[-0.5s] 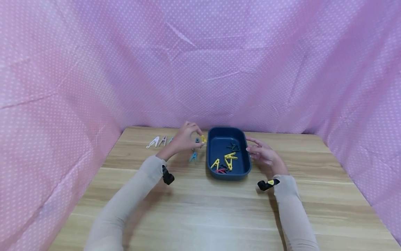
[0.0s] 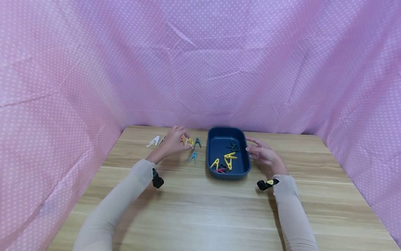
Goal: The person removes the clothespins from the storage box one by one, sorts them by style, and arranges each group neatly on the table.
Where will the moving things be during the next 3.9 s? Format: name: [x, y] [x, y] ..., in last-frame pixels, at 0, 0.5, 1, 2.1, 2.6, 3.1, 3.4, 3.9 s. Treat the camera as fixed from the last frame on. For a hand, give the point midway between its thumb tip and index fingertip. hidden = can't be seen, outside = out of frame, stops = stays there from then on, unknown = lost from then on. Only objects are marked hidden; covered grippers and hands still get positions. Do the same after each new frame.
yellow clothespin: [190, 142] [186, 149] [185, 152] [186, 154] stops
left hand: [188, 143] [183, 150] [182, 154] [182, 161] [183, 160] [194, 146] [209, 148] [219, 161]

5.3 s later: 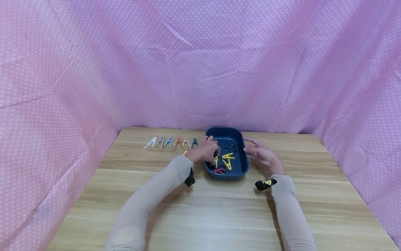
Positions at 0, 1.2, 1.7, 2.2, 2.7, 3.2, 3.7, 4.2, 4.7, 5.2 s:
yellow clothespin: [216, 161] [196, 144] [178, 150] [176, 154] stops
left hand: [216, 163] [194, 145] [177, 152] [175, 155] [175, 156] [176, 157] [176, 157] [179, 150] [200, 146] [222, 158]

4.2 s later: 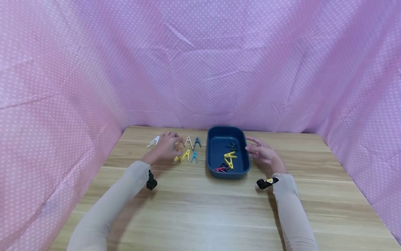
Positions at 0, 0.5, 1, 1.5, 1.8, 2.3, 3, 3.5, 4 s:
yellow clothespin: [229, 163] [229, 163] [229, 163] [229, 163] [229, 162] [228, 160] [228, 158] [220, 145] [195, 141]
left hand: [181, 149] [202, 145] [224, 157] [228, 162] [226, 161] [225, 160] [223, 158] [213, 146] [188, 143]

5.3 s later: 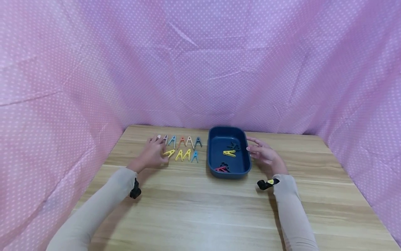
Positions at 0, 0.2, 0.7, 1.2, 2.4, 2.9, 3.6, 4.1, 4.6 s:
left hand: [164, 158] [163, 158] [164, 159] [164, 160] [214, 149] [225, 152] [229, 155] [230, 160] [233, 161]

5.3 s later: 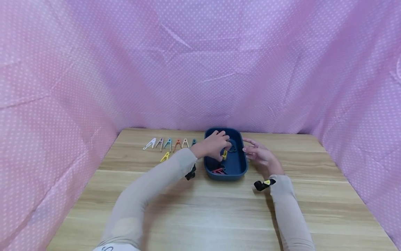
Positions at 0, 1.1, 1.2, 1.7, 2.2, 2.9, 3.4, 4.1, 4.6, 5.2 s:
yellow clothespin: [225, 154] [202, 140] [199, 137] [180, 138] [163, 148] [157, 154] [156, 154] [158, 155] stops
left hand: [223, 156] [197, 140] [193, 139] [173, 140] [156, 150] [149, 157] [151, 160] [153, 162] stops

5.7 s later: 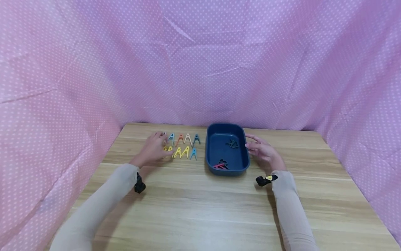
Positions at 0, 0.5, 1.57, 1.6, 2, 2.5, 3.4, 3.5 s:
red clothespin: [220, 166] [220, 166] [223, 164] [223, 164] [225, 159] [225, 158] [207, 138] [205, 137]
left hand: [169, 149] [202, 143] [222, 165] [222, 165] [225, 161] [226, 162] [206, 140] [202, 138]

